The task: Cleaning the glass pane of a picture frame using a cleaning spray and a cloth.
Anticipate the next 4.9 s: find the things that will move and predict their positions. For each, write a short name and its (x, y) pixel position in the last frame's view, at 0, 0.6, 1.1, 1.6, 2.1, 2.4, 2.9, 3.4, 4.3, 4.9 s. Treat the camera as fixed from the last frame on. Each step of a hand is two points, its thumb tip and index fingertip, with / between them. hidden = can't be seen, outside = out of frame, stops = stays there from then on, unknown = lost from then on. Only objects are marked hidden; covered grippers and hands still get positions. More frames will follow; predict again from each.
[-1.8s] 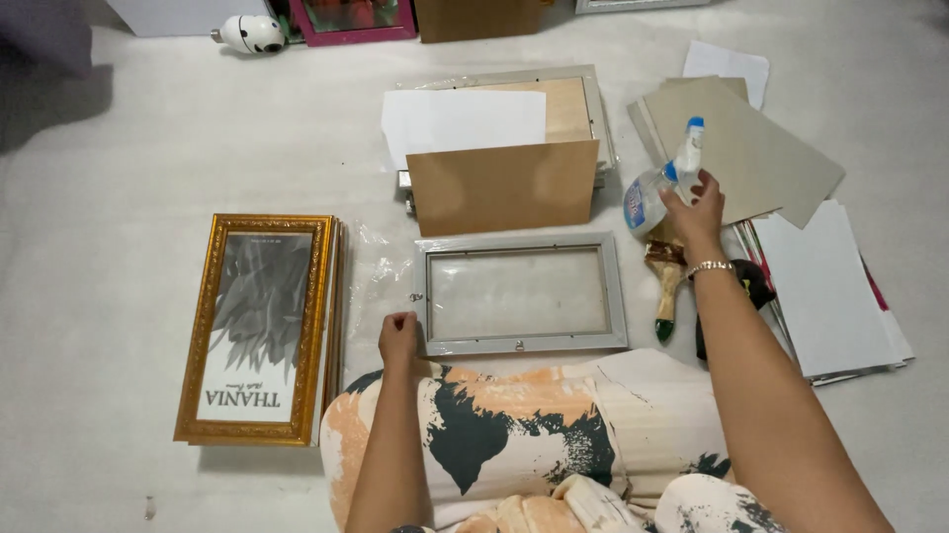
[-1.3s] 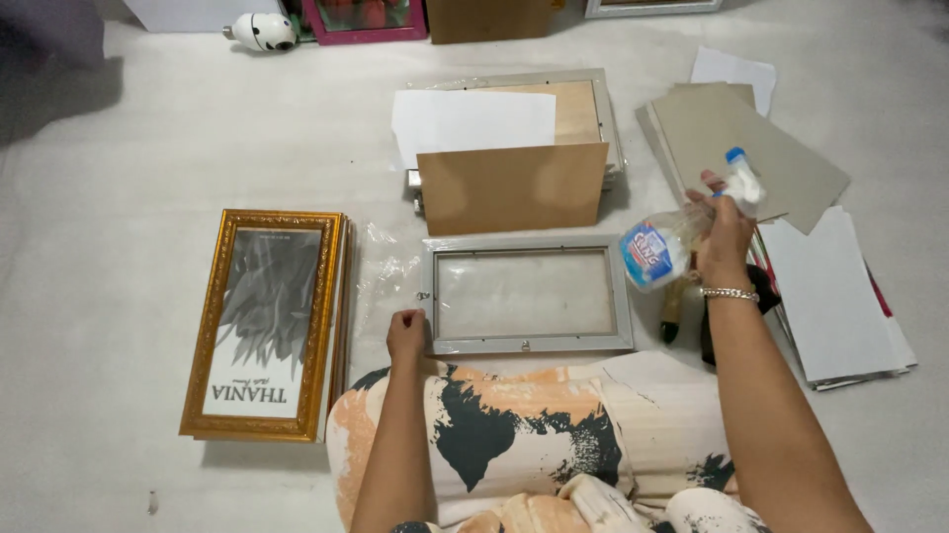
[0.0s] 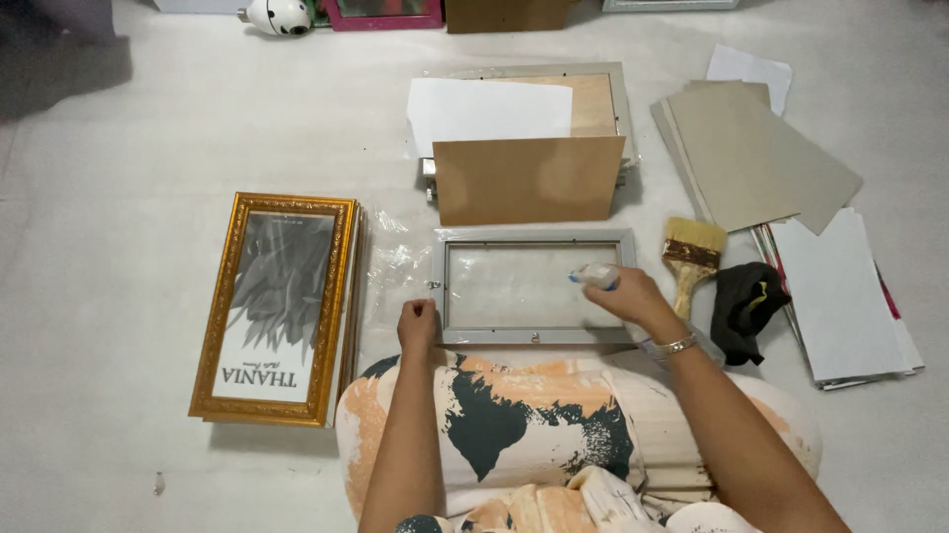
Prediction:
clear spray bottle with blue and white nozzle: (641, 306) (689, 179) (677, 183) stops
black cloth: (746, 308) (746, 308) (742, 303) (636, 297) (479, 304) (519, 307) (589, 309) (468, 311) (470, 288) (512, 273)
left hand: (433, 302)/(427, 305) (430, 301)/(426, 304) (430, 304)/(427, 307) (412, 307)/(372, 312) (432, 304)/(373, 313) stops
right hand: (586, 294)/(600, 281) (690, 153)/(720, 158) (729, 274)/(762, 257) (630, 289)/(623, 256) (464, 306)/(452, 297) (509, 307)/(499, 310) (585, 310)/(568, 308) (449, 310)/(440, 310) (464, 291)/(444, 280) (512, 275)/(499, 255)

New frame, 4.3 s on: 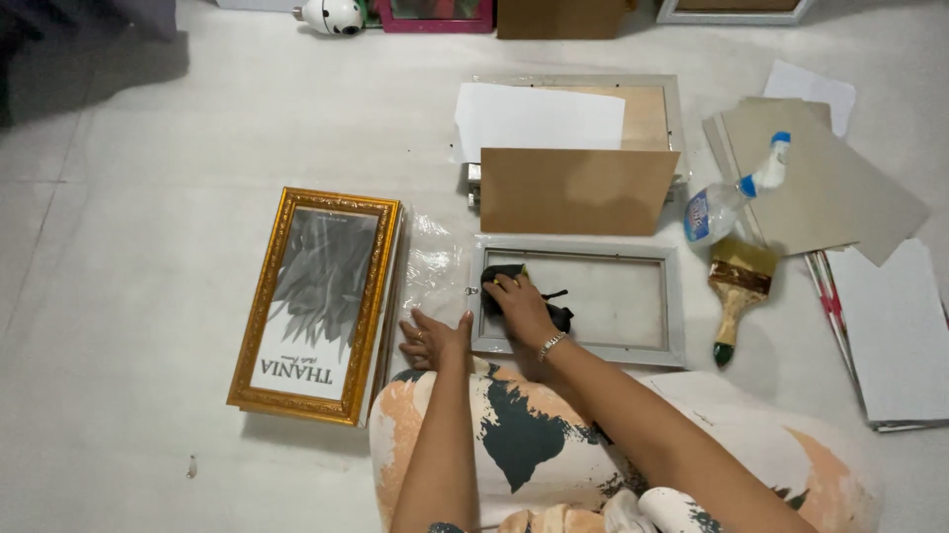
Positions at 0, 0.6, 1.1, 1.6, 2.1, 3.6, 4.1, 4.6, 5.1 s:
black cloth: (513, 296) (556, 284) (648, 299) (510, 293) (642, 301) (618, 303) (520, 313) (641, 322) (515, 313)
right hand: (503, 298)/(483, 286) (551, 284)/(540, 264) (635, 288)/(648, 270) (495, 298)/(492, 272) (631, 294)/(635, 269) (613, 306)/(604, 287) (518, 308)/(503, 306) (648, 317)/(624, 306) (500, 313)/(488, 316)

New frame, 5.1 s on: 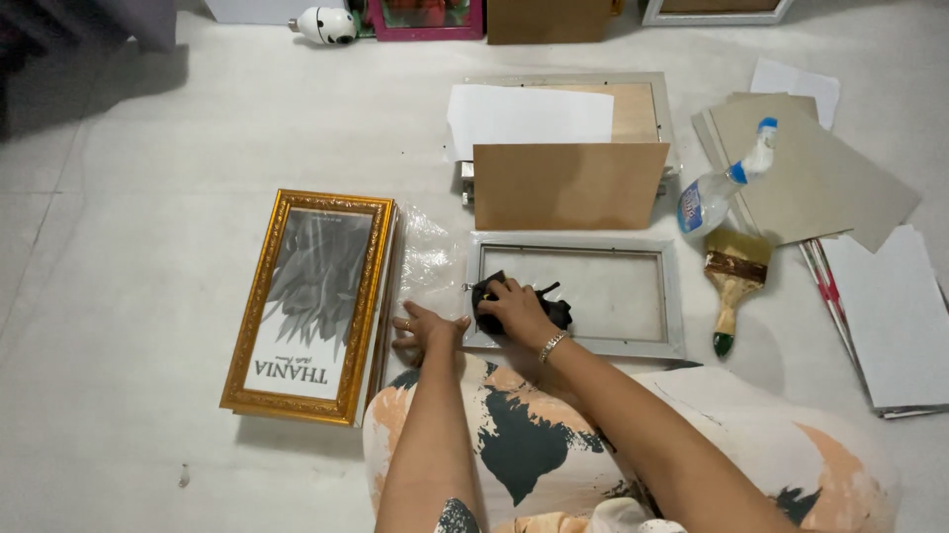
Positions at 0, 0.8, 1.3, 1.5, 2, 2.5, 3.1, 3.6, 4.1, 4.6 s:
black cloth: (507, 305) (625, 317) (506, 309) (562, 307) (641, 316) (503, 310) (647, 297) (509, 279) (605, 286) (637, 290)
right hand: (493, 308)/(481, 312) (623, 321)/(611, 320) (499, 324)/(489, 320) (559, 322)/(549, 316) (635, 326)/(621, 328) (484, 323)/(481, 324) (653, 300)/(629, 293) (505, 286)/(487, 271) (598, 289)/(593, 264) (629, 283)/(642, 252)

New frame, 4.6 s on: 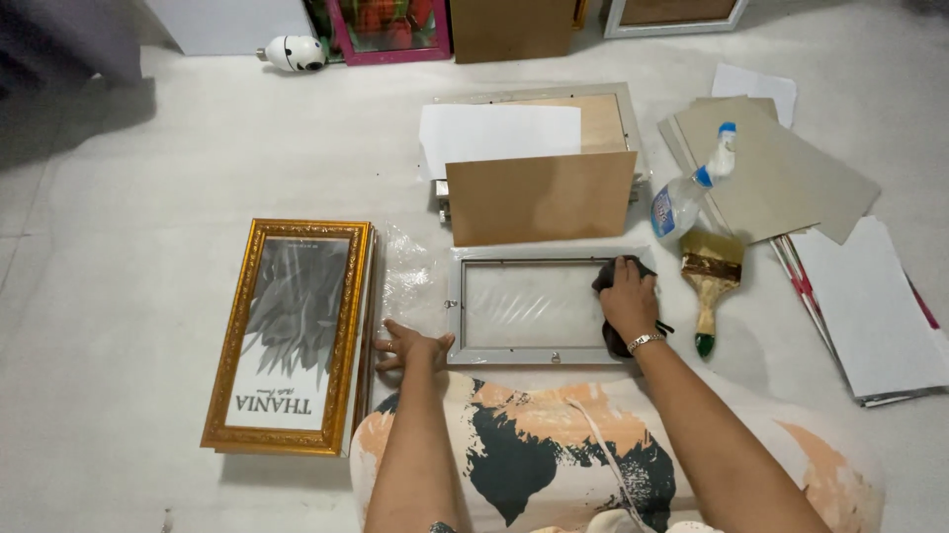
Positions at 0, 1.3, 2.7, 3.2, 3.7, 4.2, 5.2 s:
black cloth: (618, 296) (505, 298) (603, 302) (502, 298) (488, 310) (494, 294) (589, 301)
right hand: (610, 290)/(621, 259) (496, 297)/(504, 268) (597, 289)/(615, 266) (491, 295)/(492, 266) (476, 320)/(464, 290) (483, 297)/(473, 270) (583, 288)/(604, 266)

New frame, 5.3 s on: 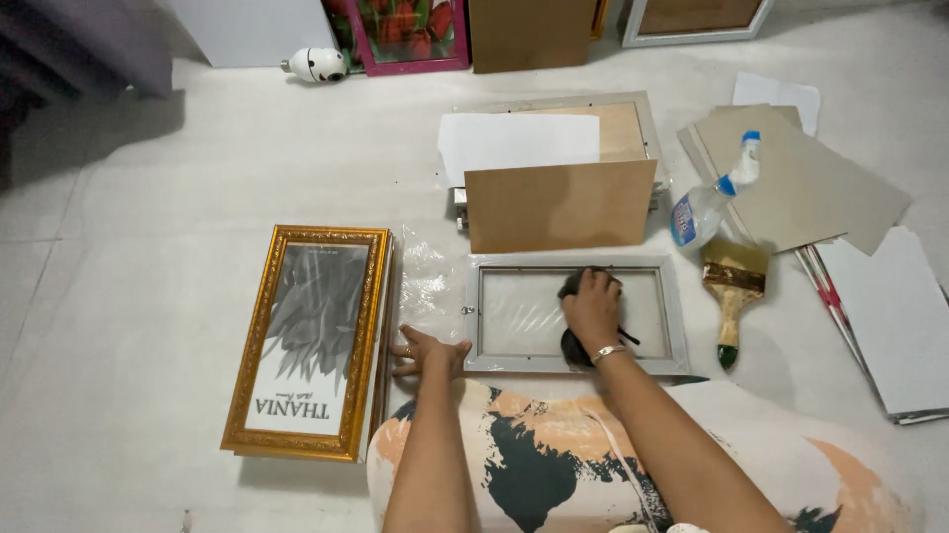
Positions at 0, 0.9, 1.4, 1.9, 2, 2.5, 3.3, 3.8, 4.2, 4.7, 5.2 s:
black cloth: (583, 309) (514, 339) (526, 285) (543, 334) (551, 315) (568, 325) (616, 339) (623, 287) (636, 345) (630, 305) (634, 304)
right hand: (573, 299)/(588, 272) (507, 363)/(484, 344) (517, 293)/(501, 272) (551, 349)/(522, 338) (552, 324)/(524, 313) (564, 332)/(537, 325) (626, 344)/(586, 343) (625, 285)/(594, 274) (643, 355)/(610, 327) (632, 301)/(628, 274) (626, 299)/(642, 273)

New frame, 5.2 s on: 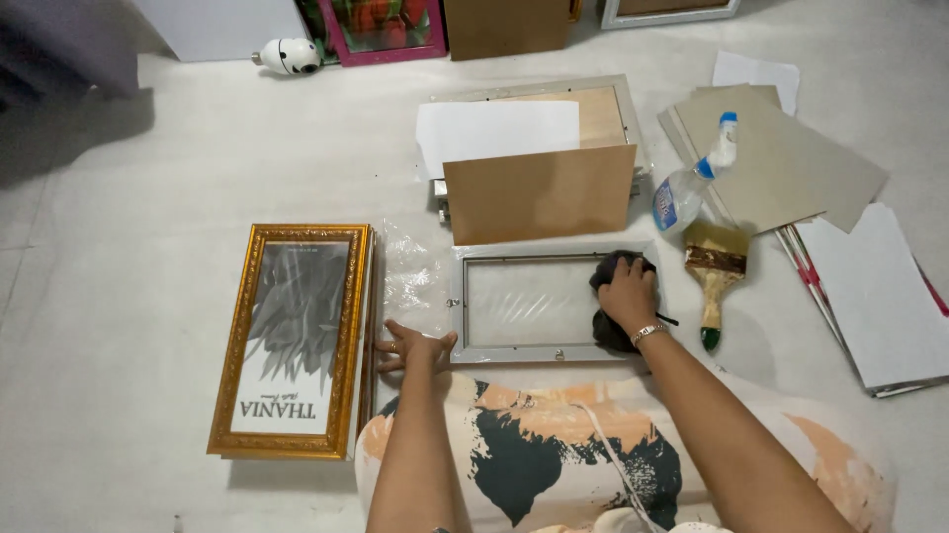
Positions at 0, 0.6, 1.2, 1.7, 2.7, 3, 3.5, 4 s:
black cloth: (617, 292) (616, 323) (609, 306) (602, 357) (620, 299) (634, 350) (606, 291) (575, 314)
right hand: (608, 287)/(624, 260) (614, 312)/(633, 288) (603, 295)/(620, 271) (613, 337)/(626, 341) (617, 288)/(620, 274) (633, 347)/(619, 326) (609, 267)/(594, 249) (565, 322)/(553, 309)

